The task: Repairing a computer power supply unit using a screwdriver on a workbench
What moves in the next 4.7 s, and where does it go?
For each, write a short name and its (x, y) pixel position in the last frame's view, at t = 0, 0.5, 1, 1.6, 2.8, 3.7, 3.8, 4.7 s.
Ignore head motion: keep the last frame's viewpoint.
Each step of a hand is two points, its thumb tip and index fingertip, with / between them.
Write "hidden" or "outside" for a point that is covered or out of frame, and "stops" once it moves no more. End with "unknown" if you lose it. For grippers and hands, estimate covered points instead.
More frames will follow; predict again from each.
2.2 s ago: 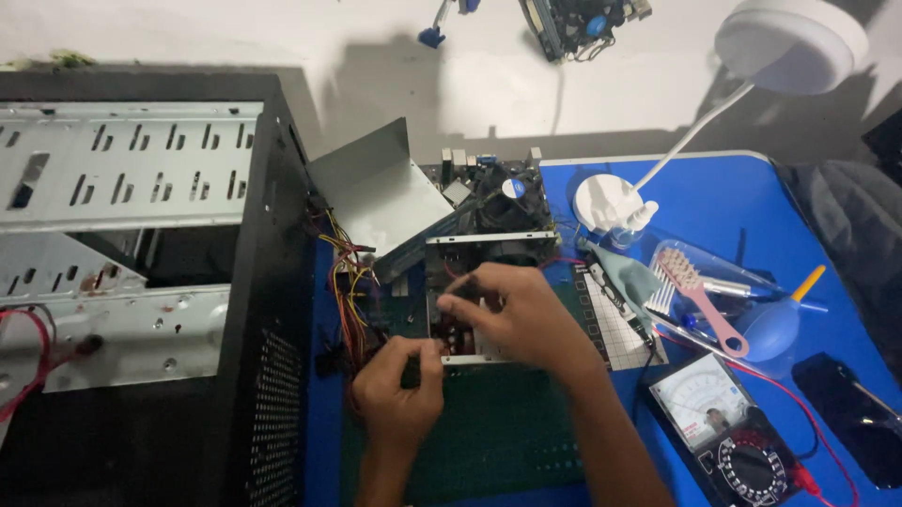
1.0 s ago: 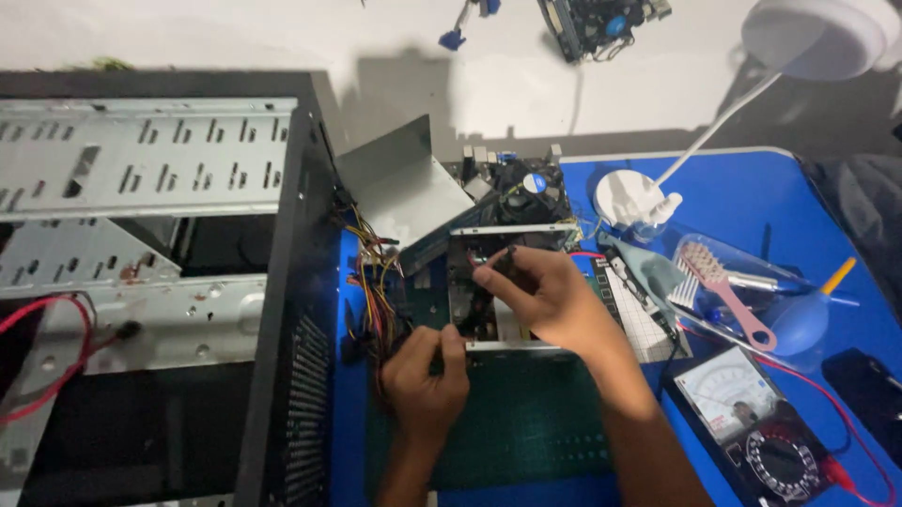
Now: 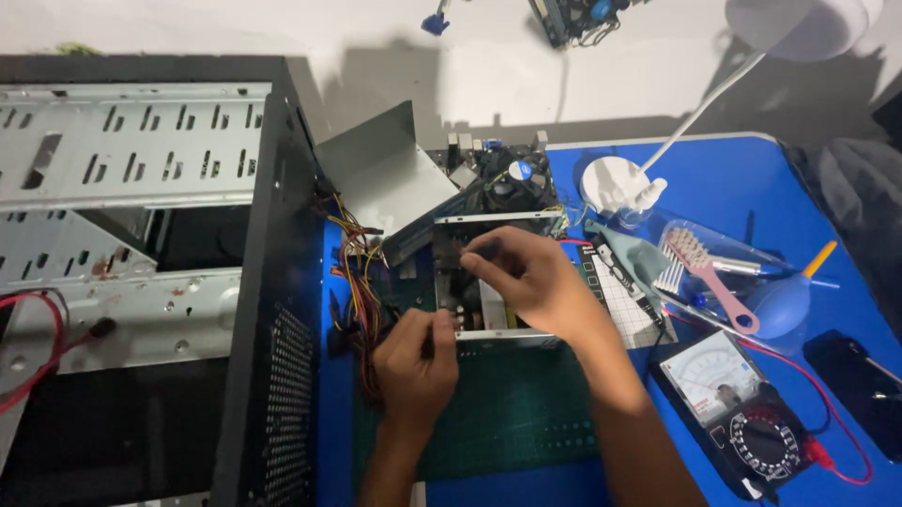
small black cleaning brush: (492, 261) (512, 231) (503, 245) (508, 246) (525, 237) (518, 248) (524, 237) (514, 249)
left hand: (442, 313)/(446, 339) (445, 312)/(448, 340) (444, 312)/(448, 336) (448, 311)/(448, 337) (461, 315)/(463, 324) (457, 314)/(461, 325) (457, 316)/(461, 323) (456, 307)/(464, 326)
right hand: (467, 260)/(465, 262) (499, 222)/(501, 235) (482, 240)/(518, 274) (492, 229)/(525, 263) (505, 232)/(540, 262) (495, 242)/(532, 271) (504, 230)/(527, 256) (491, 247)/(517, 262)

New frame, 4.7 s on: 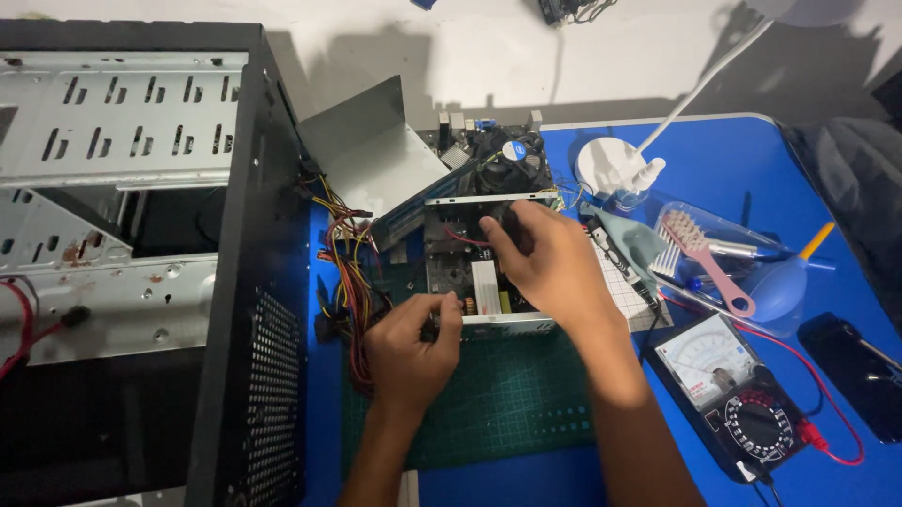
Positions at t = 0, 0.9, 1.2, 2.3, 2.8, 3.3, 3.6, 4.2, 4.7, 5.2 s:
small black cleaning brush: (510, 230) (512, 230) (509, 231) (508, 236) (525, 239) (544, 237) (558, 230) (571, 227) (569, 225) (576, 220)
right hand: (486, 228)/(513, 243) (489, 228)/(511, 246) (488, 226)/(533, 252) (483, 237)/(527, 270) (495, 244)/(511, 266) (503, 242)/(520, 269) (526, 225)/(535, 248) (555, 208)/(571, 231) (555, 200)/(564, 218) (560, 205)/(573, 223)

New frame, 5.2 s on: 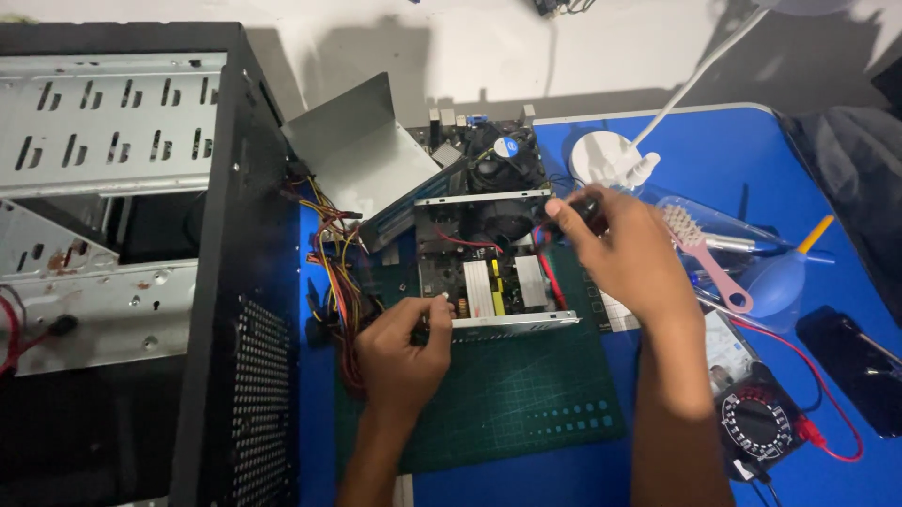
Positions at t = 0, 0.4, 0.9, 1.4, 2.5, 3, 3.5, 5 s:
small black cleaning brush: (568, 220) (562, 220) (567, 233) (566, 224) (570, 217) (560, 216) (551, 214) (551, 212)
right hand: (551, 205)/(565, 223) (544, 210)/(551, 224) (548, 209)/(580, 251) (550, 209)/(570, 243) (562, 190)/(570, 212) (541, 203)/(547, 229) (534, 199)/(538, 224) (531, 202)/(534, 228)

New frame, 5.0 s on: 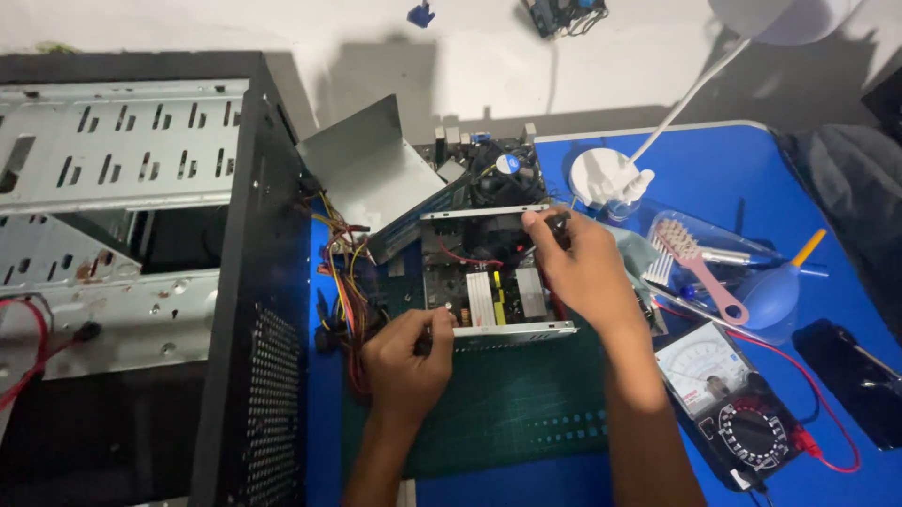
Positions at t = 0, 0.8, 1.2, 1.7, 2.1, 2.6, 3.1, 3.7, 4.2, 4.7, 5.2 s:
small black cleaning brush: (550, 227) (554, 223) (549, 226) (540, 231) (541, 228) (549, 226) (537, 234) (530, 236) (533, 237) (536, 238) (555, 243)
right hand: (530, 217)/(534, 241) (532, 215)/(539, 232) (527, 221)/(535, 234) (515, 224)/(520, 242) (516, 220)/(522, 249) (526, 218)/(536, 233) (517, 224)/(526, 244) (505, 234)/(508, 241) (510, 231)/(519, 242) (514, 232)/(519, 245) (531, 233)/(547, 254)

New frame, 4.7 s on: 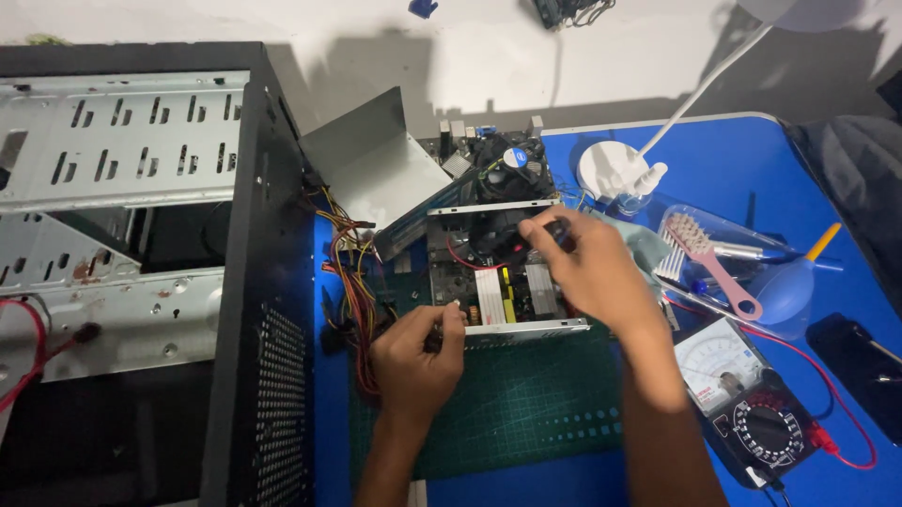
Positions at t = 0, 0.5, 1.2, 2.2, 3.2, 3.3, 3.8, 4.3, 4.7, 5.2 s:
small black cleaning brush: (547, 232) (565, 237) (576, 245) (585, 262) (593, 256) (589, 259) (577, 263) (569, 259) (574, 252) (568, 256)
right hand: (524, 226)/(528, 240) (542, 227)/(557, 249) (558, 225)/(576, 254) (569, 231)/(601, 270) (586, 209)/(601, 259) (584, 206)/(586, 254) (560, 215)/(575, 262) (544, 246)/(563, 275) (547, 233)/(563, 262) (538, 239)/(559, 276)

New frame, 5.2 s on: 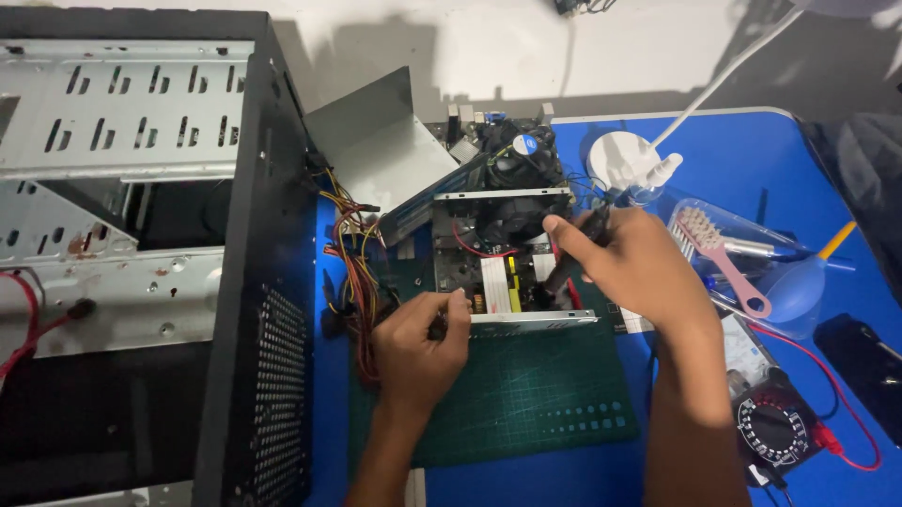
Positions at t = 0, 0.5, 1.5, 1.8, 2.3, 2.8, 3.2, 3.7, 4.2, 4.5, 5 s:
small black cleaning brush: (578, 245) (539, 245) (531, 258) (533, 257) (536, 241) (531, 247) (528, 250) (528, 244) (528, 245) (528, 243) (537, 240)
right hand: (548, 226)/(568, 265) (526, 227)/(532, 249) (501, 239)/(520, 272) (507, 247)/(516, 279) (510, 233)/(516, 252) (506, 231)/(510, 254) (502, 245)/(511, 272) (506, 233)/(513, 253) (506, 234)/(507, 250) (501, 234)/(505, 251) (511, 235)/(518, 249)

